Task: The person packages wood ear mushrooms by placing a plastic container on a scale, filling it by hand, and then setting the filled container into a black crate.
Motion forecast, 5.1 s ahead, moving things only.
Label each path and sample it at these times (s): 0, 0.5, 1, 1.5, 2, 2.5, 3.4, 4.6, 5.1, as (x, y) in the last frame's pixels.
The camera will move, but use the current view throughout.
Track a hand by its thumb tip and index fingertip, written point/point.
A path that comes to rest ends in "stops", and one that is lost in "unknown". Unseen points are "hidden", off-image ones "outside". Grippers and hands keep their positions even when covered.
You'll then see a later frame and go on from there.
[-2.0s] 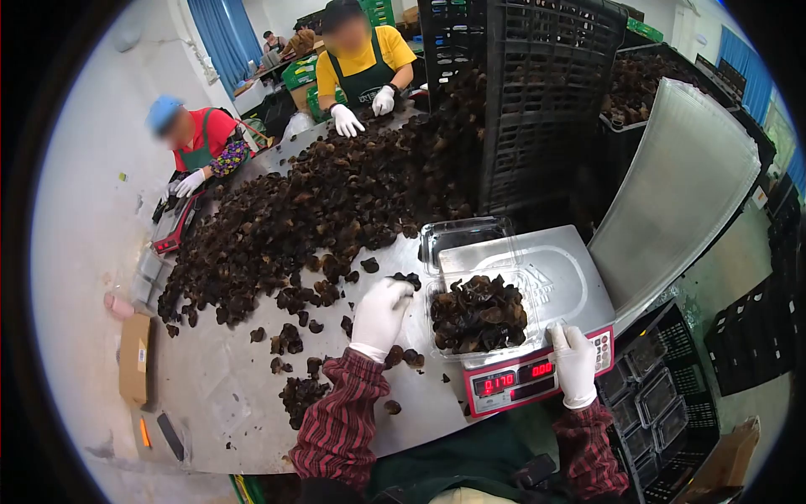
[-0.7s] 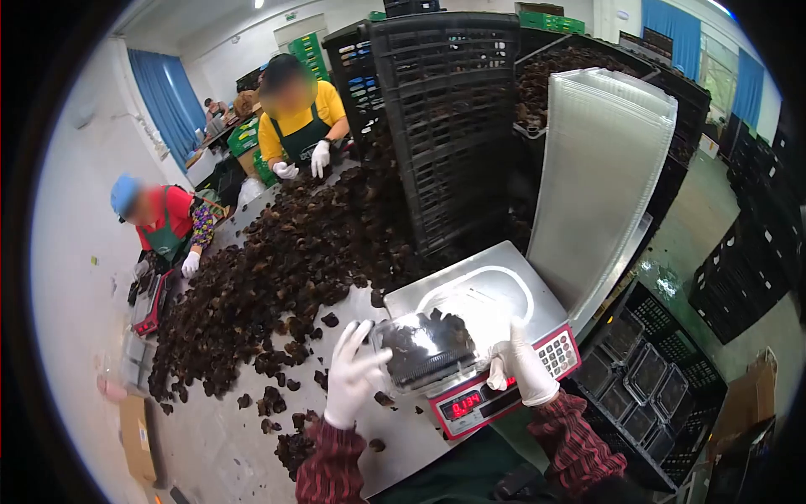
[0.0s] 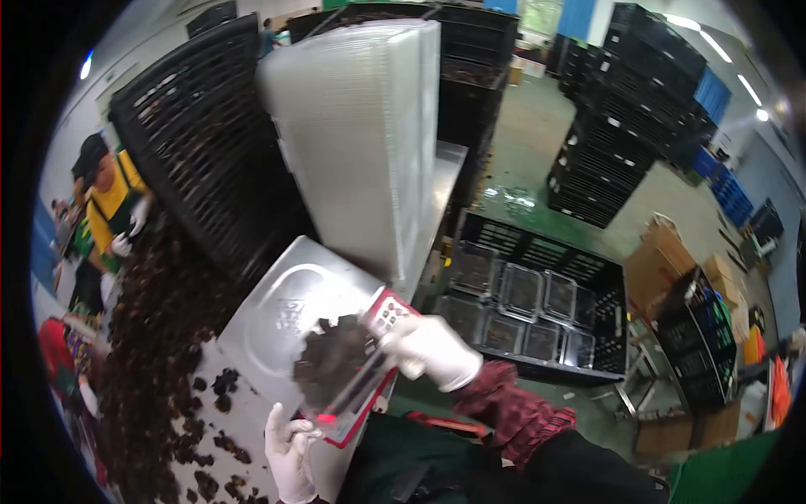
clear plastic clamshell container: (338, 365) (601, 288) hidden hidden hidden hidden hidden hidden hidden
clear plastic clamshell container: hidden hidden hidden hidden hidden (253, 360) (264, 462) (246, 443) (246, 451)
left hand: (299, 436)/(275, 407) (295, 453)/(288, 433) (298, 463)/(292, 450) unknown
right hand: (393, 338)/(398, 349) (591, 297)/(588, 305) (449, 111)/(442, 106) unknown

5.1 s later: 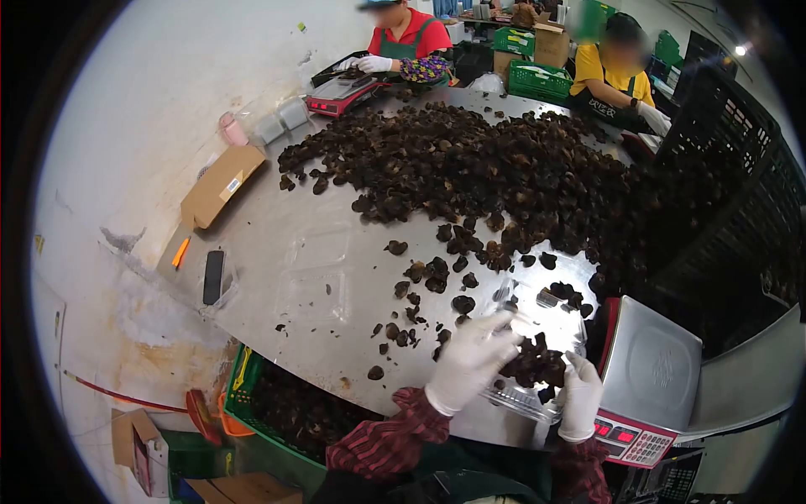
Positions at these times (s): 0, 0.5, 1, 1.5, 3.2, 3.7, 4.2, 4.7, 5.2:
clear plastic clamshell container: (535, 353) (602, 346) (655, 365) (659, 378) stops
bunch of wood ear mushrooms: hidden hidden hidden hidden (514, 232) (523, 304) (526, 307) (526, 307) (528, 322)
left hand: (512, 349)/(516, 332) (428, 320)/(424, 312) (322, 383)/(317, 378) (523, 382)/(526, 374) (526, 204)/(508, 197) (533, 291)/(538, 265) (500, 357)/(503, 345) (461, 338)/(476, 323) (538, 365)/(553, 339)
right hand: (570, 367)/(567, 356) (640, 374)/(637, 360) (683, 394)/(680, 380) (678, 401)/(673, 396) (503, 401)/(507, 406) (501, 411)/(505, 417) stops

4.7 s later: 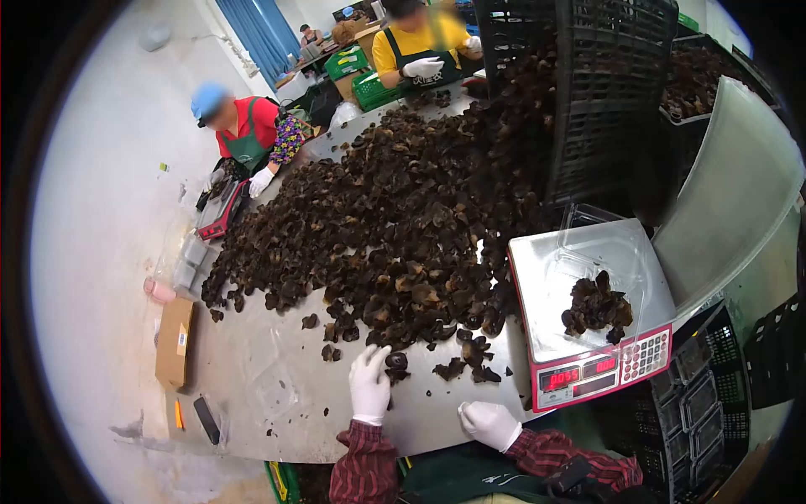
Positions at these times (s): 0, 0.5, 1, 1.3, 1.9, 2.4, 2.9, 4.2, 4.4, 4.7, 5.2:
bunch of wood ear mushrooms: (416, 312) (428, 324) (405, 342) (409, 342) (409, 342) (409, 342) (411, 348) stops
left hand: (383, 369)/(386, 350) (458, 356)/(461, 325) (394, 350)/(399, 323) (457, 297)/(463, 271) (413, 298)/(417, 289) (308, 469)/(303, 453) (453, 390)/(446, 357) (341, 387)/(338, 375) (383, 321)/(376, 309) (355, 351)/(360, 339) (321, 406)/(318, 400)

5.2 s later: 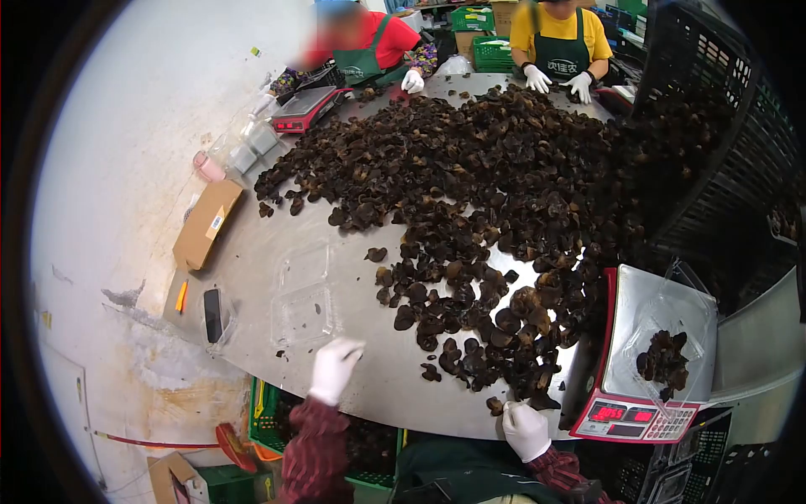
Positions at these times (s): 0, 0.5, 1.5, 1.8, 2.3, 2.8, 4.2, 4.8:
bunch of wood ear mushrooms: (476, 328) (476, 328) (491, 327) (499, 320) (505, 331) (505, 331) (505, 331) (491, 313)
left hand: (361, 352)/(360, 345) (369, 320)/(370, 317) (465, 380)/(480, 350) (525, 395)/(542, 372) (539, 350)/(541, 340) (321, 396)/(321, 393) (449, 363)/(453, 353) (568, 346)/(589, 313)
right hand: (504, 410)/(507, 408) (505, 410)/(508, 408) (505, 412)/(510, 417) (505, 416)/(511, 423) (507, 416)/(514, 424) (500, 439)/(507, 446) (517, 398)/(519, 395) (516, 397)/(518, 396)

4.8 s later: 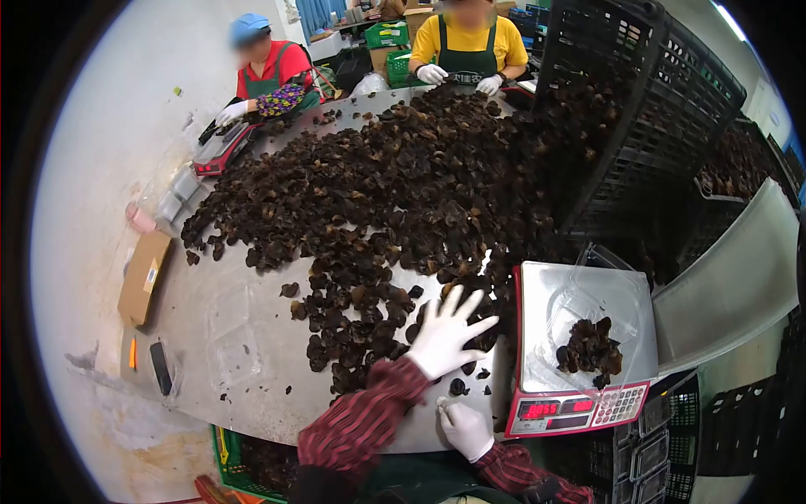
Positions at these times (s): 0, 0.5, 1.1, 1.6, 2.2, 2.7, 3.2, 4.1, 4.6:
bunch of wood ear mushrooms: (384, 334) (372, 358) (373, 357) (371, 345) stops
left hand: (480, 352)/(495, 317) (391, 359)/(406, 337) (432, 349)/(446, 320) (367, 279)/(369, 266) (324, 266)/(329, 259) (273, 406)/(274, 392) (337, 301)/(335, 289) (350, 386)/(337, 355) (347, 322)/(339, 324)

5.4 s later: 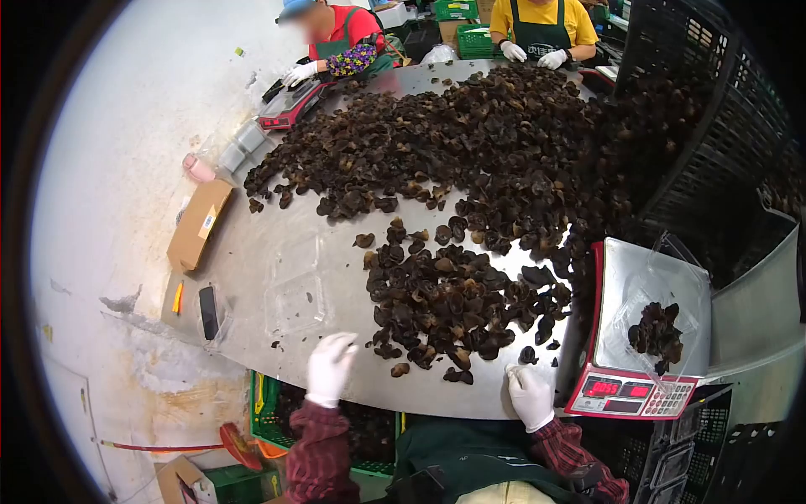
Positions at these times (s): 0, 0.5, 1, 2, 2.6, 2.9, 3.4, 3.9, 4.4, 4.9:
bunch of wood ear mushrooms: (447, 302) (448, 300) (449, 305) (458, 302) (460, 293) (457, 288) (457, 288) (474, 314) (473, 317) (477, 322)
left hand: (356, 350)/(354, 337) (480, 348)/(484, 320) (349, 315)/(348, 317) (434, 314)/(441, 296) (476, 318)/(488, 313) (552, 264)/(568, 237) (524, 241)/(534, 210) (457, 300)/(473, 296) (468, 303)/(483, 284) (499, 275)/(508, 274)

